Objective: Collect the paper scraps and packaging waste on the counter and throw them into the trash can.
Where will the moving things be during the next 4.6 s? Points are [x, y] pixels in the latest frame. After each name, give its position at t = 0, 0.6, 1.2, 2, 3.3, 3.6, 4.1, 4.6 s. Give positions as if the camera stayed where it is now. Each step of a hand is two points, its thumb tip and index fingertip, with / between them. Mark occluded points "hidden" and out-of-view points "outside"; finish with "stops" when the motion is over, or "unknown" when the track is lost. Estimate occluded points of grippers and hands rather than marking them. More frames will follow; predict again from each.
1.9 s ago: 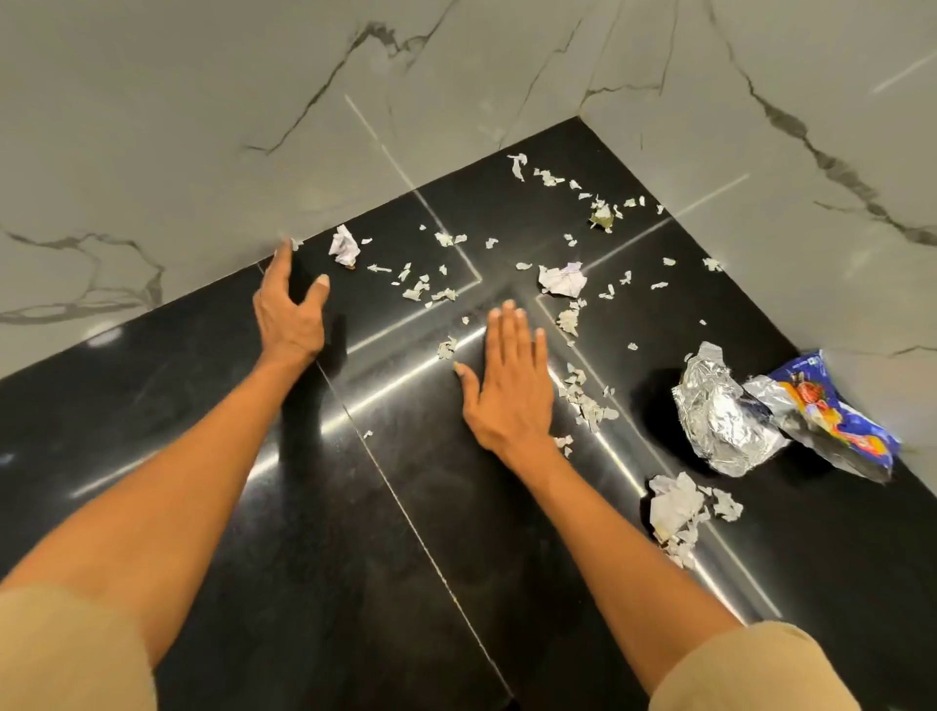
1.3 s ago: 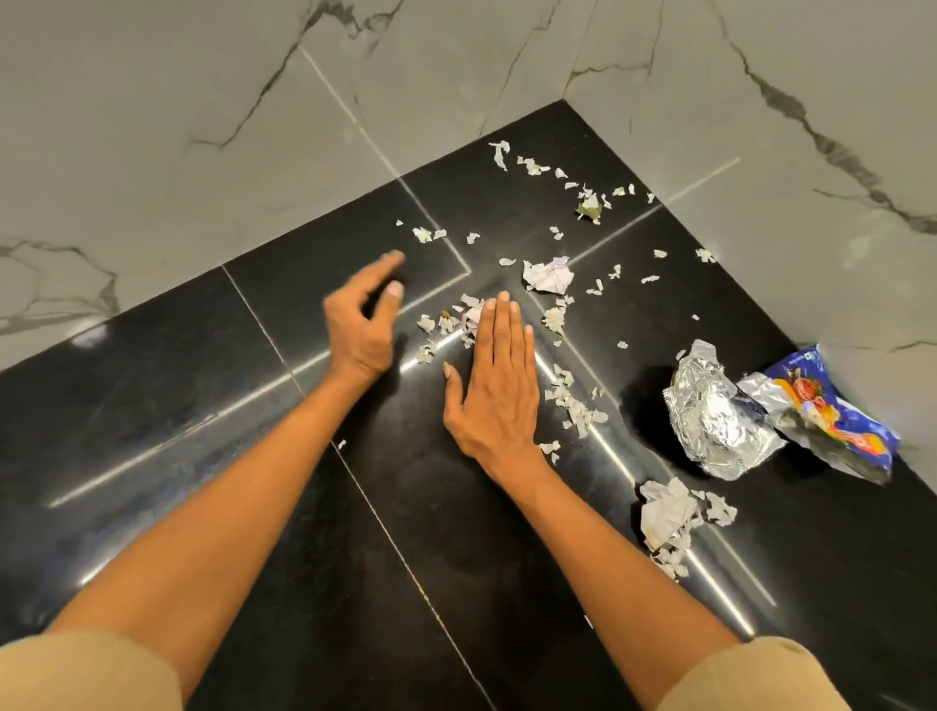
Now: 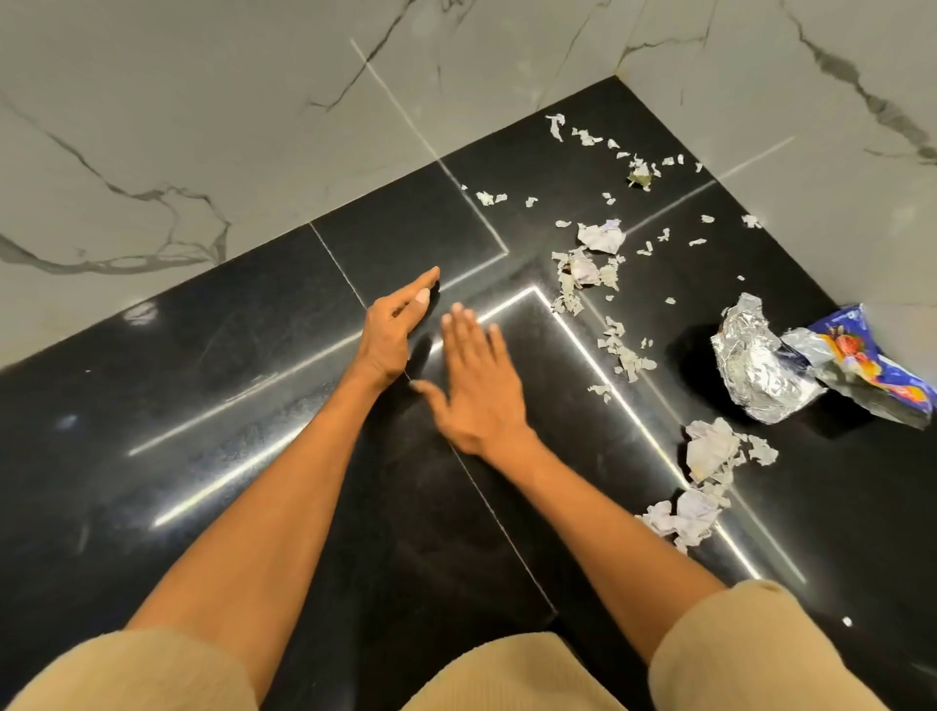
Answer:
left hand: [433, 293]/[437, 278] [454, 293]/[442, 261] [546, 204]/[526, 168] [562, 185]/[552, 165] [559, 147]/[537, 118] [556, 144]/[536, 118] [532, 160]/[522, 115] [548, 183]/[570, 172]
right hand: [421, 376]/[455, 318] [466, 318]/[488, 266] [611, 234]/[644, 199] [740, 215]/[738, 217] [625, 167]/[609, 157] [620, 139]/[616, 120] [563, 124]/[547, 108] [582, 212]/[559, 199]

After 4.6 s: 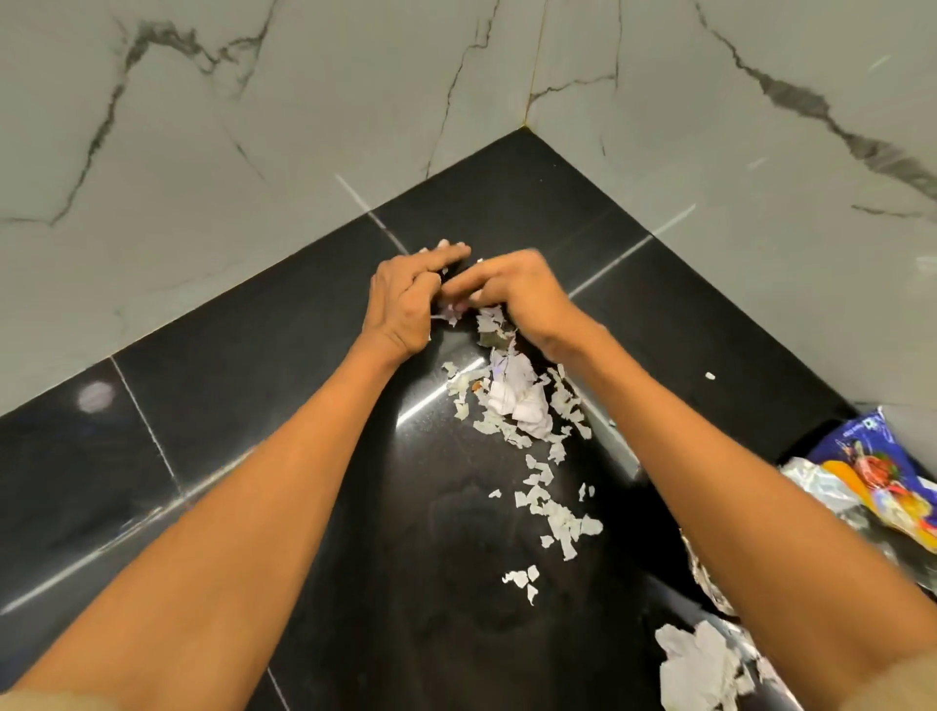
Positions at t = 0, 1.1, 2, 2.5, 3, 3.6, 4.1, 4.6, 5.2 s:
crumpled silver foil wrapper: [706, 579] [706, 579] [706, 579] [706, 579] [706, 579] [706, 579] [706, 579] [737, 520] [694, 517]
blue chips packet: [874, 476] [874, 476] [874, 476] [874, 476] [874, 476] [874, 476] [874, 476] [887, 495] [808, 497]
pile of small paper scraps: [512, 384] [494, 459] [529, 535] outside outside outside [599, 710] [653, 695] [653, 695]
left hand: [431, 275]/[465, 255] [437, 361]/[421, 308] [491, 482]/[511, 422] [511, 652]/[529, 563] [504, 663]/[507, 573] [522, 589]/[527, 507] [601, 638]/[581, 538] [652, 626]/[631, 529] [706, 605]/[675, 511]
right hand: [482, 309]/[448, 295] [465, 373]/[427, 365] [542, 446]/[502, 416] [557, 592]/[513, 546] [591, 500]/[582, 448] [588, 605]/[584, 585] [665, 656]/[645, 610] [783, 529]/[851, 476] [688, 560]/[738, 510]

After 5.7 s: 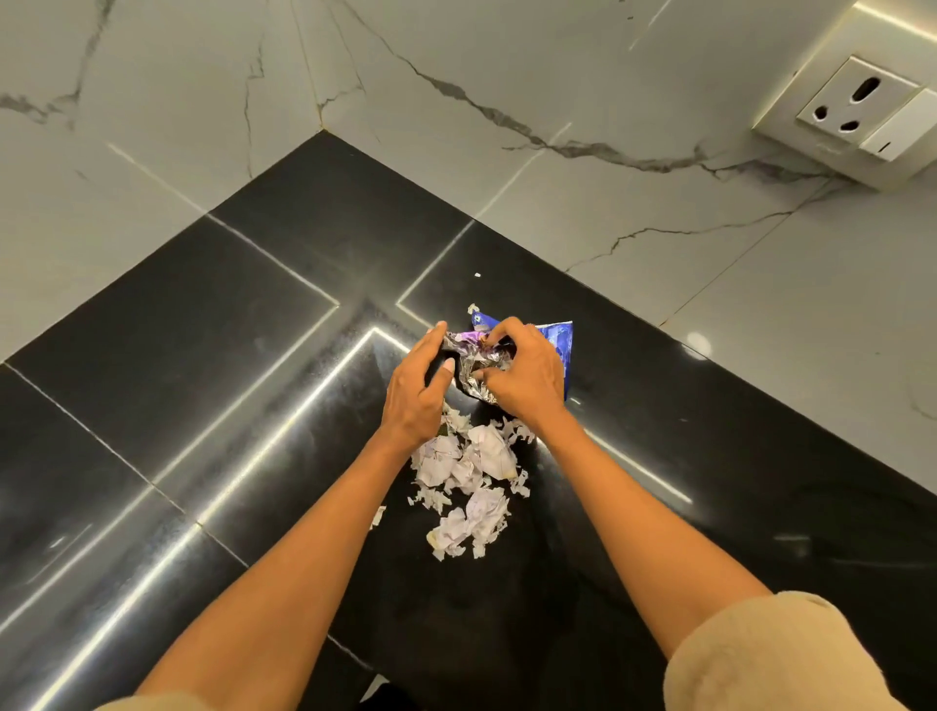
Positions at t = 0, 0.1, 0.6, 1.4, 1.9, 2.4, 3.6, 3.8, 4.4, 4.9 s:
crumpled silver foil wrapper: [477, 367] [483, 349] [528, 310] [494, 383] [521, 376] [499, 478] [435, 427] [415, 435] outside outside
blue chips packet: [542, 343] [491, 310] [531, 265] [516, 343] [513, 314] [499, 410] [445, 377] [425, 374] [147, 619] outside
pile of small paper scraps: [463, 466] [463, 466] [463, 466] [460, 465] [459, 469] [441, 463] [422, 421] stops
left hand: [452, 361]/[444, 327] [448, 348]/[439, 315] [473, 303]/[473, 259] [448, 384]/[475, 369] [418, 410]/[437, 383] [411, 467]/[403, 422] [431, 446]/[420, 402] [412, 454]/[398, 401] outside/[154, 654] outside
right hand: [478, 375]/[491, 348] [488, 356]/[504, 332] [524, 298]/[542, 264] [512, 376]/[495, 351] [524, 365]/[525, 339] [506, 471]/[510, 421] [433, 448]/[426, 426] [413, 458]/[408, 427] [207, 707]/[181, 665] outside

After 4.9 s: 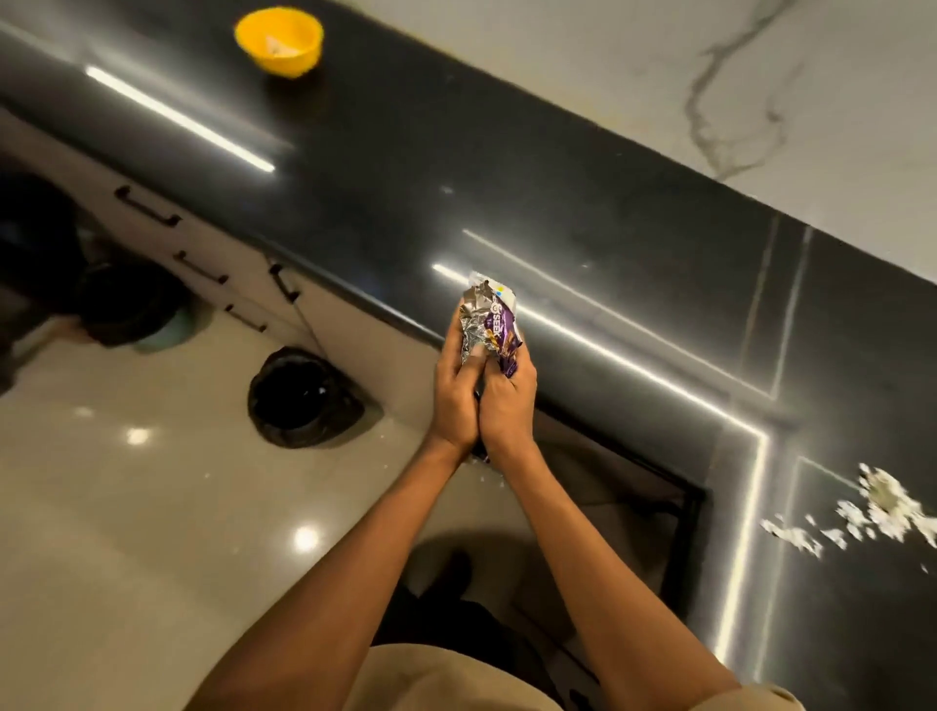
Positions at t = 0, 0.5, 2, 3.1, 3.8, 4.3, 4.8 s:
crumpled silver foil wrapper: [489, 323] [291, 352] [293, 387] [307, 396] stops
blue chips packet: [498, 289] [235, 325] hidden hidden hidden hidden hidden
left hand: [487, 343]/[479, 310] [252, 369]/[237, 349] [277, 381]/[254, 361] [628, 460]/[670, 431] [785, 472]/[820, 455] [851, 457]/[881, 442] [914, 461]/[936, 445]
right hand: [488, 354]/[483, 322] [244, 366]/[246, 357] [276, 394]/[289, 358] [616, 466]/[659, 432] [786, 494]/[870, 539] [895, 464]/outside outside

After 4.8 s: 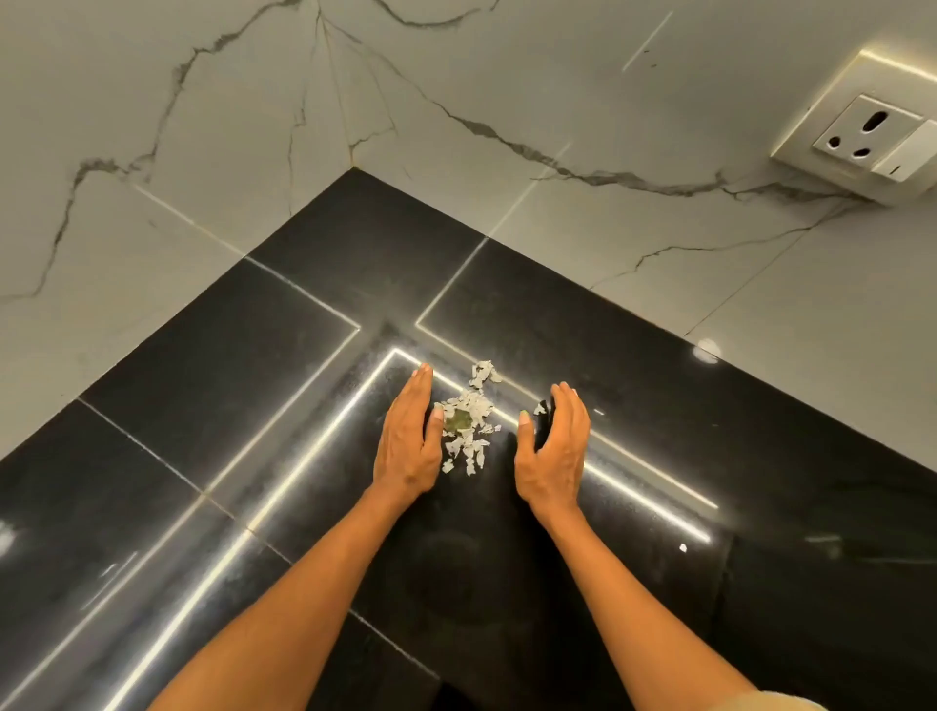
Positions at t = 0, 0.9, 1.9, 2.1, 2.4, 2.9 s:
pile of small paper scraps: [468, 419] [489, 462] [522, 561] [529, 584] [541, 620] [517, 629]
left hand: [436, 408]/[424, 369] [490, 425]/[504, 431] [521, 588]/[535, 598] [531, 613]/[550, 619] [522, 630]/[539, 605] [495, 710]/[461, 671]
right hand: [529, 415]/[558, 388] [499, 417]/[486, 408] [531, 587]/[508, 567] [543, 613]/[517, 596] [562, 601]/[534, 585] [523, 614]/[501, 620]

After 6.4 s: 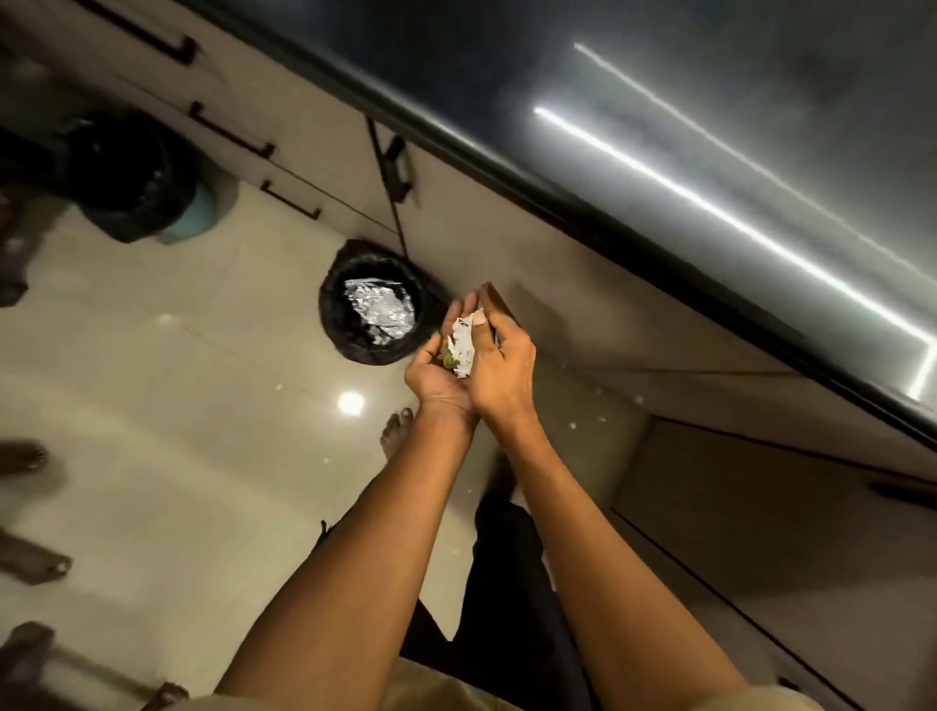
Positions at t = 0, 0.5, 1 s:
pile of small paper scraps: [464, 346] [367, 298] [368, 301]
right hand: [471, 316]/[466, 300] [374, 281]/[368, 285] [385, 307]/[390, 293]

